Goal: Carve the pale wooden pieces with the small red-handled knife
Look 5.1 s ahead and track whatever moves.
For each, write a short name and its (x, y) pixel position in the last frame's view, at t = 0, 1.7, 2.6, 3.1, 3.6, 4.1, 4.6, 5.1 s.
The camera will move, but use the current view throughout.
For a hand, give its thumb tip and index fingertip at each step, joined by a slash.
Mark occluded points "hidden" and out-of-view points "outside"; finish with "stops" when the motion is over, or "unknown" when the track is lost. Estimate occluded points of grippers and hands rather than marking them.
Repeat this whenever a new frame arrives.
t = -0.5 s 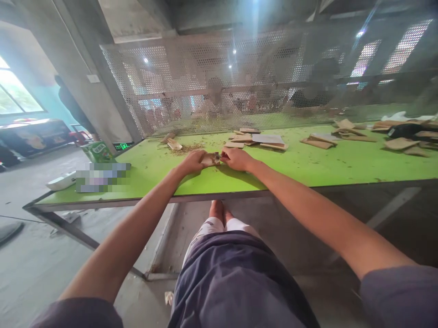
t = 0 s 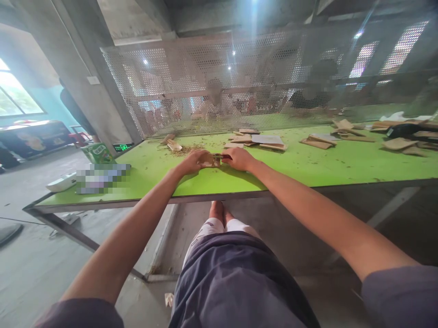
small red-handled knife: (223, 157) (224, 154) (224, 158) (226, 157) (230, 150) (230, 149) (228, 155) (228, 153)
left hand: (206, 165)/(210, 154) (208, 167)/(212, 157) (202, 168)/(212, 159) (206, 168)/(213, 158) (205, 164)/(205, 159) (200, 160)/(201, 161) (204, 159)/(200, 162) (203, 152)/(202, 152)
right hand: (222, 161)/(222, 160) (224, 160)/(224, 160) (226, 164)/(226, 165) (225, 162)/(226, 163) (229, 153)/(231, 154) (227, 151)/(230, 154) (223, 156)/(230, 161) (223, 154)/(229, 159)

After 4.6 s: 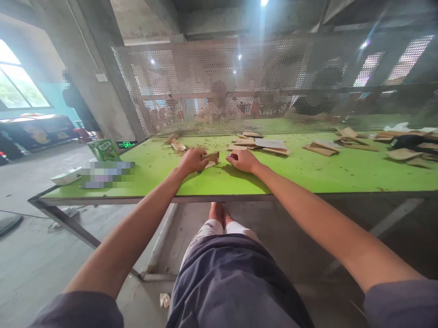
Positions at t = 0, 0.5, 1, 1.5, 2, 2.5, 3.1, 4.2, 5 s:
small red-handled knife: (232, 157) (232, 155) (231, 156) (228, 161) (228, 163) (227, 163) stops
left hand: (207, 160)/(204, 162) (207, 153)/(205, 153) (203, 154)/(205, 151) (206, 154)/(205, 160) (208, 159)/(204, 165) (209, 160)/(205, 166) (209, 160)/(205, 166) (208, 161)/(210, 163) (205, 162)/(205, 166)
right hand: (227, 158)/(233, 163) (227, 156)/(233, 161) (225, 158)/(230, 162) (224, 165)/(226, 164) (224, 165)/(226, 168) (224, 167)/(223, 168) (224, 167)/(227, 171) (224, 166)/(222, 164) (223, 168)/(221, 169)

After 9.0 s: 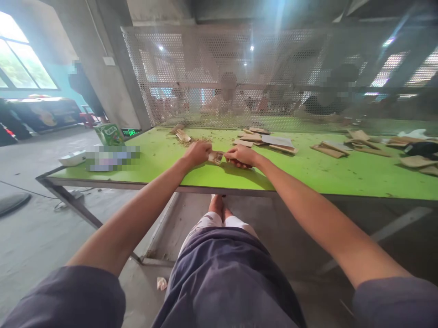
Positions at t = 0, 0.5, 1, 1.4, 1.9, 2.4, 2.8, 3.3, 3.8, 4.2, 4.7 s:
pale wooden piece: (214, 158) (213, 159) (213, 160) (215, 160) (208, 154) (215, 152) (218, 148) (219, 148) (219, 153) (220, 151) (220, 145)
small red-handled knife: (227, 158) (224, 158) (224, 158) (227, 162) (230, 148) (232, 153) (234, 153) (234, 152) (234, 155) (234, 155) (236, 148)
left hand: (208, 152)/(207, 156) (209, 154)/(205, 158) (210, 154)/(206, 158) (210, 153)/(208, 158) (204, 148)/(201, 153) (211, 145)/(209, 149) (213, 144)/(211, 146) (213, 144)/(211, 145) (215, 147)/(212, 148) (214, 145)/(212, 147) (214, 139)/(211, 143)
right hand: (225, 157)/(229, 163) (221, 162)/(221, 161) (221, 164)/(224, 168) (221, 163)/(229, 167) (230, 156)/(229, 154) (234, 159)/(234, 160) (236, 156)/(237, 155) (236, 156)/(236, 157) (236, 159)/(238, 158) (235, 158)/(238, 157) (239, 151)/(240, 151)

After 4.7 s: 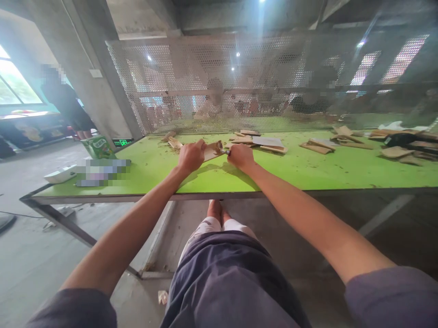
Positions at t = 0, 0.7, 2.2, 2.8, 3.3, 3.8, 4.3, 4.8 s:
pale wooden piece: (211, 151) (211, 150) (212, 153) (211, 150) (215, 152) (212, 157) (210, 159) (202, 155)
small red-handled knife: (228, 152) (235, 143) (228, 154) (227, 149) (236, 143) (235, 146) (232, 155) (226, 153)
left hand: (205, 146)/(203, 150) (201, 144)/(202, 151) (206, 150)/(203, 152) (202, 144)/(202, 150) (205, 147)/(206, 156) (205, 152)/(204, 159) (205, 155)/(208, 148) (200, 146)/(198, 140)
right hand: (231, 155)/(232, 155) (236, 146)/(237, 150) (232, 157)/(232, 156) (231, 151)/(232, 153) (237, 146)/(239, 148) (237, 151)/(238, 153) (229, 159)/(232, 157) (224, 157)/(227, 160)

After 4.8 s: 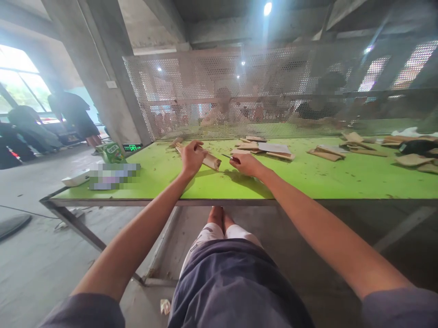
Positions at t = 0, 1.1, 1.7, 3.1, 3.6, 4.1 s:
small red-handled knife: (233, 159) (224, 166) (224, 164) (222, 161) (221, 165) (221, 165)
left hand: (206, 152)/(205, 145) (207, 146)/(203, 149) (205, 147)/(202, 150) (203, 151)/(199, 158) stops
right hand: (230, 162)/(233, 165) (221, 166)/(228, 170) (219, 164)/(227, 173) (222, 160)/(226, 168) (221, 164)/(226, 171) (219, 164)/(225, 171)

